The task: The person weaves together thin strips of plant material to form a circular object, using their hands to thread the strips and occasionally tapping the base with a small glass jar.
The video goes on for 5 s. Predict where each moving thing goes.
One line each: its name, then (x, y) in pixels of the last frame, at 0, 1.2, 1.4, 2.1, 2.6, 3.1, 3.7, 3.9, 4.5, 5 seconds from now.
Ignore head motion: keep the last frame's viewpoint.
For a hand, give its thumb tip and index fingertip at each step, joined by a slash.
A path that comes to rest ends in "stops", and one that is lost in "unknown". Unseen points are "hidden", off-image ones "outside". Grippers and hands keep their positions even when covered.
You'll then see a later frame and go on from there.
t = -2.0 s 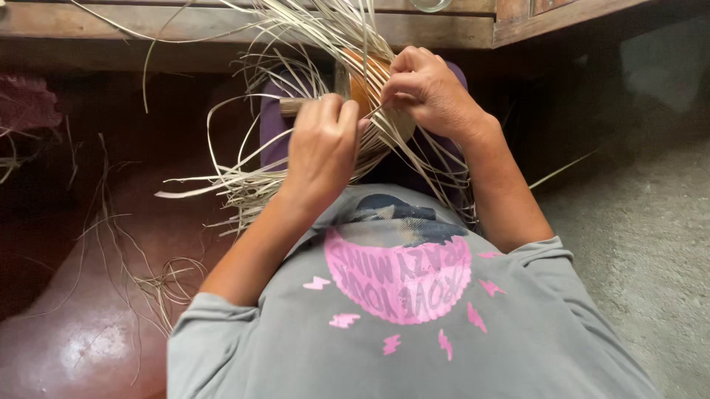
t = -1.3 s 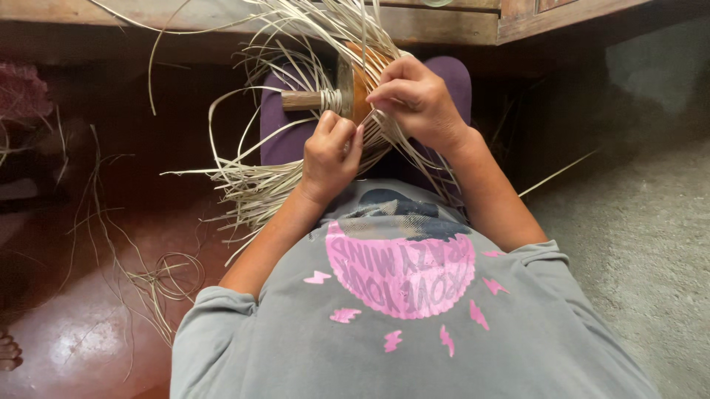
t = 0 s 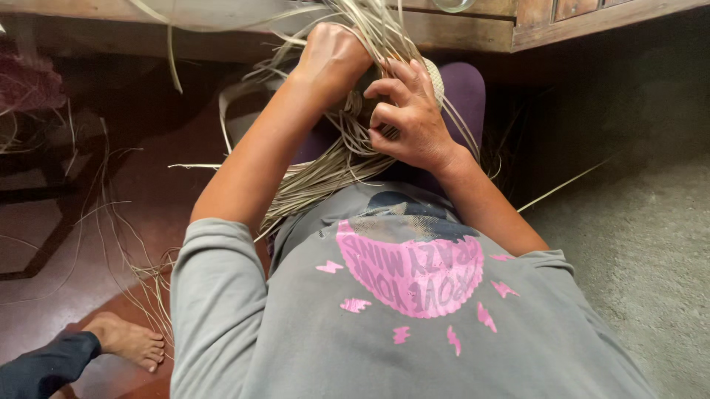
left hand: (351, 57)/(353, 63) (348, 79)/(345, 79) (372, 81)/(367, 62) (391, 113)/(362, 54) (393, 117)/(374, 51) (389, 114)/(370, 47) (390, 112)/(373, 46) (397, 116)/(371, 48) (390, 116)/(377, 50) (398, 118)/(382, 51)
right hand: (372, 124)/(380, 127) (359, 126)/(364, 129) (359, 131)/(355, 94) (375, 152)/(406, 67) (383, 90)/(380, 72) (385, 75)/(384, 75) (397, 139)/(400, 147) (393, 139)/(398, 146) (399, 129)/(411, 127) (394, 130)/(412, 135)

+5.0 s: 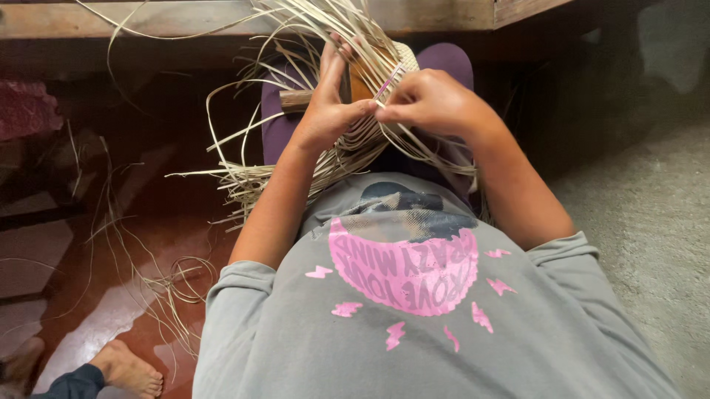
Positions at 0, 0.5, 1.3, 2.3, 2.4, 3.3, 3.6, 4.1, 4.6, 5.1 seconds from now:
left hand: (381, 106)/(358, 39) (370, 93)/(359, 36) (375, 99)/(354, 20) (377, 92)/(343, 26) (376, 92)/(347, 21) (397, 93)/(354, 25) (379, 90)/(356, 13) (374, 91)/(345, 14) (381, 84)/(328, 21) (380, 87)/(348, 17)
right hand: (378, 118)/(398, 121) (364, 70)/(357, 76) (364, 58)/(370, 58) (398, 109)/(404, 113) (396, 106)/(408, 115) (370, 48)/(370, 58) (388, 64)/(386, 38) (372, 36)/(379, 37) (410, 73)/(408, 54) (401, 89)/(394, 97)

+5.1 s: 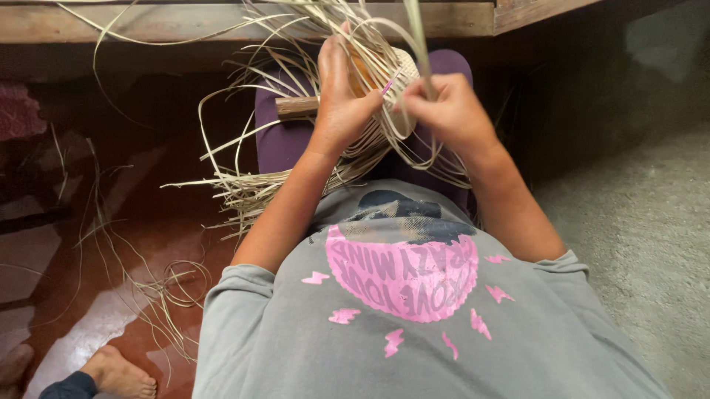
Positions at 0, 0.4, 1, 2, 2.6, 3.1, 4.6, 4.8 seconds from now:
left hand: (379, 95)/(346, 24) (380, 91)/(361, 35) (377, 99)/(358, 27) (386, 88)/(341, 35) (388, 89)/(368, 39) (381, 96)/(362, 20) (387, 87)/(346, 18) (384, 86)/(343, 15)
right hand: (401, 99)/(394, 107) (399, 13)/(396, 31) (383, 80)/(380, 75) (408, 110)/(411, 137) (384, 43)/(392, 45) (385, 74)/(379, 68) (420, 76)/(426, 63) (411, 97)/(415, 94)

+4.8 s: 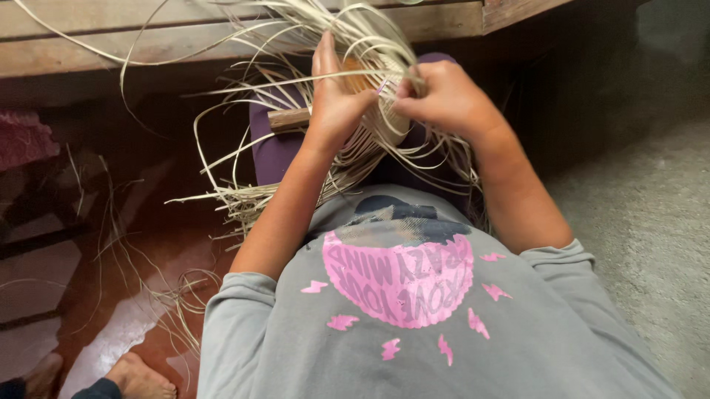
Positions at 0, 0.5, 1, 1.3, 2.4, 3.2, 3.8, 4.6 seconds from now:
left hand: (373, 95)/(328, 29) (377, 94)/(358, 40) (378, 97)/(343, 39) (380, 98)/(338, 25) (380, 87)/(358, 28) (376, 89)/(375, 51) (382, 80)/(354, 27) (380, 82)/(370, 38)
right hand: (399, 105)/(402, 103) (353, 36)/(352, 41) (375, 77)/(376, 71) (380, 41)/(391, 39) (388, 92)/(389, 89) (378, 75)/(380, 64) (402, 100)/(405, 90) (413, 112)/(417, 113)

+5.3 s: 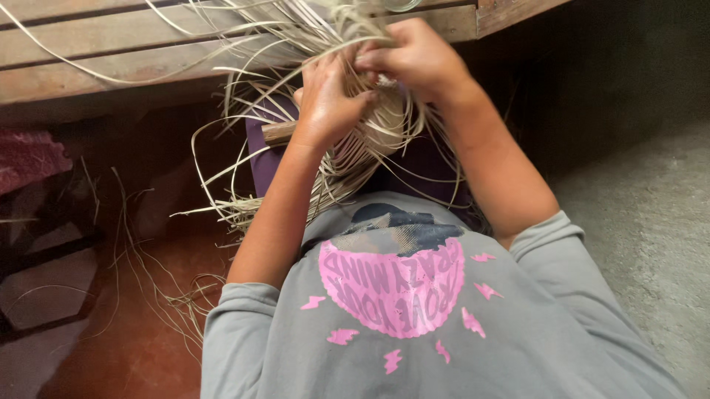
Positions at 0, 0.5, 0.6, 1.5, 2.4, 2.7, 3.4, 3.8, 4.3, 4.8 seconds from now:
left hand: (378, 97)/(365, 44) (368, 92)/(365, 59) (372, 91)/(362, 65) (367, 83)/(350, 7) (368, 79)/outside (376, 82)/(331, 1) (368, 78)/outside (374, 80)/outside unknown
right hand: (357, 65)/(361, 66) (365, 82)/(370, 74) (359, 69)/(372, 59) (395, 88)/(393, 86) (387, 78)/(380, 74) (371, 55)/(378, 61) (387, 48)/(392, 39) (451, 52)/(455, 47) (487, 168)/(477, 158) (475, 122)/(466, 107)

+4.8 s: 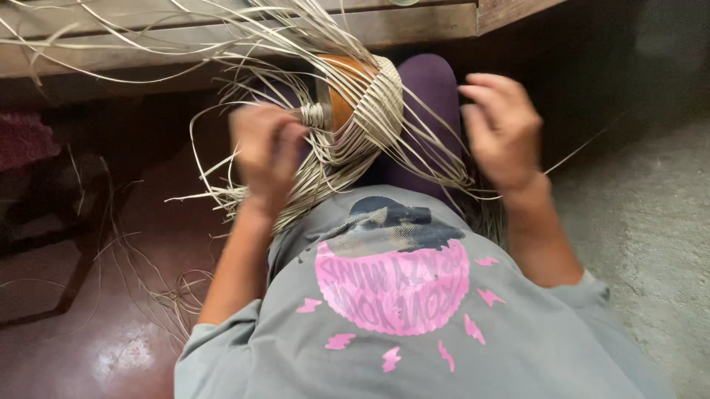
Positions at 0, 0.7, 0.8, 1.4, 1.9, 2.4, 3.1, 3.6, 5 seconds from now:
left hand: (281, 117)/(284, 122) (350, 134)/(332, 151) (346, 134)/(331, 152) (346, 134)/(332, 153) (359, 157)/(346, 168) (340, 112)/(333, 117) (311, 135)/(321, 141) (335, 86)/(335, 91) (347, 124)/(337, 115)
right hand: (474, 108)/(466, 92) (385, 98)/(380, 81) (389, 62)/(388, 49) (373, 54)/(380, 60) (291, 185)/(282, 178) (214, 318)/(231, 321) (367, 77)/(360, 75) (362, 89)/(364, 88) (360, 116)/(354, 113)

